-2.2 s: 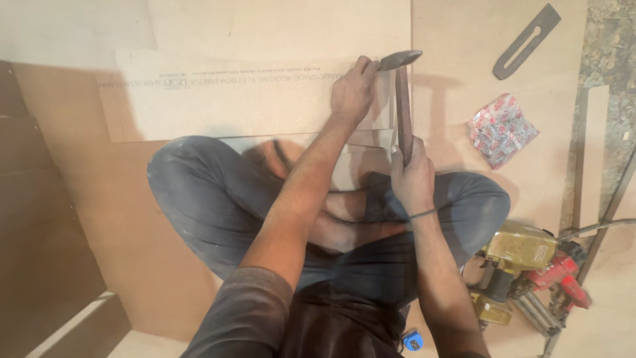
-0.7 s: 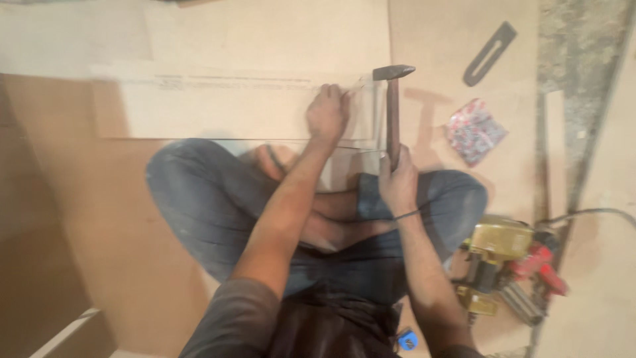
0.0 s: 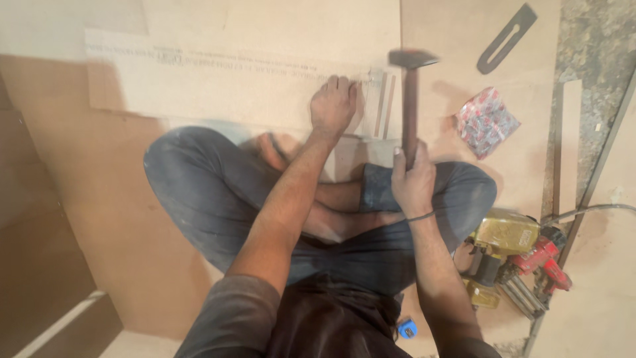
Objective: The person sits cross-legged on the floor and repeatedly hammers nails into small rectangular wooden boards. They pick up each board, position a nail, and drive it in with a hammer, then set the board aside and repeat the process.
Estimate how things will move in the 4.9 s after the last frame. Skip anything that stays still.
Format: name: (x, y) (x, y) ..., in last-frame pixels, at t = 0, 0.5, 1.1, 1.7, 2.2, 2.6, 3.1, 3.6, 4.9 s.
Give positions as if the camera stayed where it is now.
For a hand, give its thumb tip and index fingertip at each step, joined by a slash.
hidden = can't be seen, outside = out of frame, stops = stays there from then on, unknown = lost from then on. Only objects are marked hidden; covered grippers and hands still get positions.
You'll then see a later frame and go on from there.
wooden-handled hammer: (410, 101) (405, 109) (407, 104) (419, 131) (420, 92) (414, 95) (419, 135) (419, 143) (417, 141)
rectangular board with printed text: (235, 85) (246, 94) stops
left hand: (356, 86)/(346, 88) (356, 85)/(345, 88) (355, 85)/(344, 87) (340, 106)/(349, 105) (383, 119)/(393, 111) (373, 115)/(382, 113) (373, 154)/(373, 152) (355, 120)/(358, 117) (357, 116)/(364, 111)
right hand: (398, 151)/(407, 141) (396, 152)/(406, 139) (391, 153)/(402, 147) (388, 163)/(393, 158) (381, 130)/(406, 121) (378, 135)/(392, 127) (379, 165)/(389, 162) stops

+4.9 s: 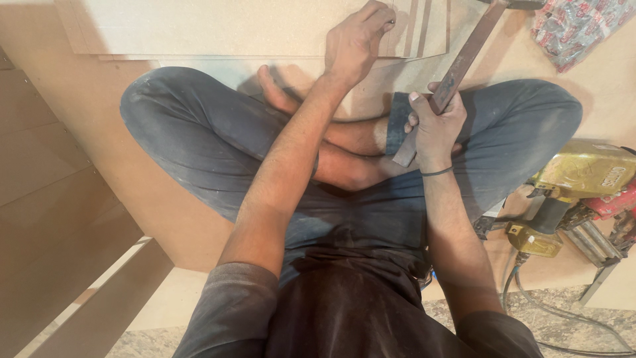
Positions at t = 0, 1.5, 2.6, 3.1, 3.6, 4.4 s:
wooden-handled hammer: (469, 52) (440, 55) (435, 53) (416, 65) (442, 51) (422, 53)
left hand: (384, 26)/(392, 17) (389, 24)/(396, 14) (390, 22)/(394, 17) (363, 7)/outside (358, 11)/outside (359, 7)/outside
right hand: (413, 93)/(428, 88) (410, 119)/(424, 108) (409, 120)/(425, 104) (406, 119)/(421, 102) (420, 121)/(437, 105) (412, 117)/(427, 98)

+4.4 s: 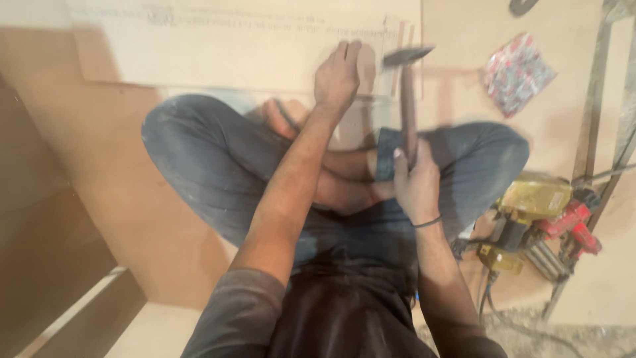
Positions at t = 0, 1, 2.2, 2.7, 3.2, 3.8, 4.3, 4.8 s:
wooden-handled hammer: (407, 101) (424, 104) (427, 101) (413, 95) (404, 108) (467, 96) (446, 153) (446, 153)
rectangular board with printed text: (235, 48) (235, 48) (235, 48) (235, 48) (235, 48) (235, 48) (236, 59) (252, 52)
left hand: (351, 63)/(358, 42) (349, 65)/(355, 45) (349, 63)/(356, 44) (349, 65)/(356, 45) (349, 63)/(357, 43) (338, 65)/(347, 64) (355, 81)/(359, 90) (351, 79)/(354, 83)
right hand: (400, 152)/(412, 137) (421, 143)/(417, 139) (416, 144)/(414, 140) (407, 151)/(419, 134) (402, 149)/(412, 136) (430, 73)/(459, 60) (320, 61)/(344, 24) (345, 51)/(361, 35)

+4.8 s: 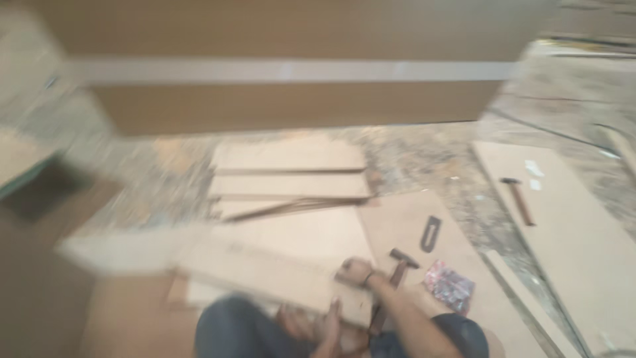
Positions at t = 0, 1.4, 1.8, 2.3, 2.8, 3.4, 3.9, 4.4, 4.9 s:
rectangular board with printed text: (273, 278) (432, 240) (361, 273) (335, 270) (283, 279) stops
left hand: (340, 293)/(343, 300) (410, 231)/(386, 224) (368, 248)/(346, 250) (339, 241)/(318, 246) (299, 253)/(303, 252) (356, 300)/(360, 294) (352, 301)/(358, 296) (349, 299)/(355, 305) (364, 309)/(364, 306)
right hand: (333, 276)/(342, 268) (561, 252)/(562, 254) (466, 283)/(466, 301) (421, 278)/(420, 282) (373, 281)/(380, 278) (366, 307)/(369, 300) (364, 308)/(366, 307) (367, 303)/(369, 304) (372, 301)/(373, 302)

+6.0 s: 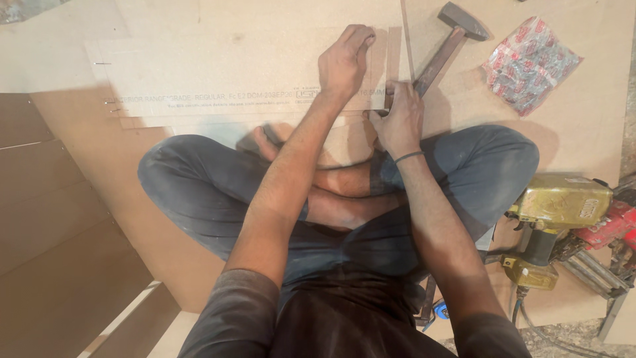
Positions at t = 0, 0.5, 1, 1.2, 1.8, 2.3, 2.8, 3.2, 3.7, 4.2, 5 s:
wooden-handled hammer: (440, 60) (440, 60) (440, 60) (440, 60) (440, 60) (439, 60) (453, 87) (404, 82) (404, 79) (402, 87) (415, 69)
small steel nail: (372, 40) (373, 39) (370, 46) (370, 55) (372, 50) (372, 51) (373, 48) (373, 45) (373, 44) (372, 46) (369, 55)
left hand: (367, 39)/(371, 34) (369, 38)/(371, 31) (366, 43)/(369, 41) (368, 51)/(370, 47) (368, 47)/(370, 43) (368, 48)/(372, 41) (368, 50)/(374, 43) (367, 49)/(377, 39) (368, 48)/(376, 38) (370, 48)/(372, 44) (351, 51)/(341, 55)
right hand: (367, 112)/(387, 88) (368, 112)/(387, 87) (369, 110)/(388, 87) (369, 111)/(388, 87) (370, 109)/(388, 83) (406, 88)/(429, 83) (419, 132)/(430, 117) (396, 131)/(404, 119) (393, 128)/(404, 114) (393, 136)/(404, 117) (399, 130)/(412, 110)

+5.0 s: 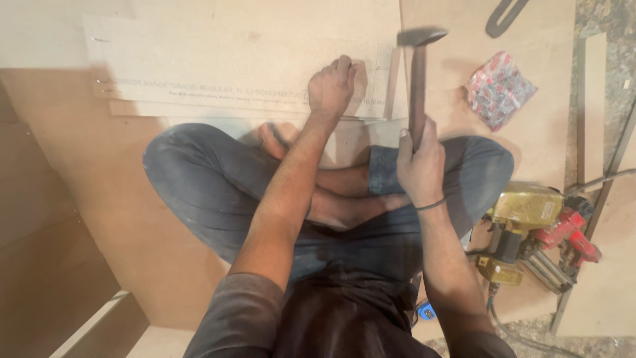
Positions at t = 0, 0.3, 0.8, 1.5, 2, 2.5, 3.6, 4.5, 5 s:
wooden-handled hammer: (418, 84) (404, 96) (418, 87) (414, 94) (418, 100) (406, 109) (413, 110) (421, 77) (407, 91)
left hand: (357, 65)/(347, 67) (356, 66)/(347, 66) (357, 65)/(346, 67) (357, 63)/(346, 64) (358, 63)/(346, 64) (357, 63)/(345, 64) (345, 53)/(345, 67) (347, 98)/(353, 99) (351, 99)/(363, 100)
right hand: (403, 134)/(414, 118) (398, 131)/(408, 119) (400, 134)/(410, 121) (396, 134)/(405, 126) (400, 132)/(399, 129) (394, 132)/(391, 130) (398, 131)/(394, 126) (375, 114)/(393, 104) (361, 127)/(383, 113)

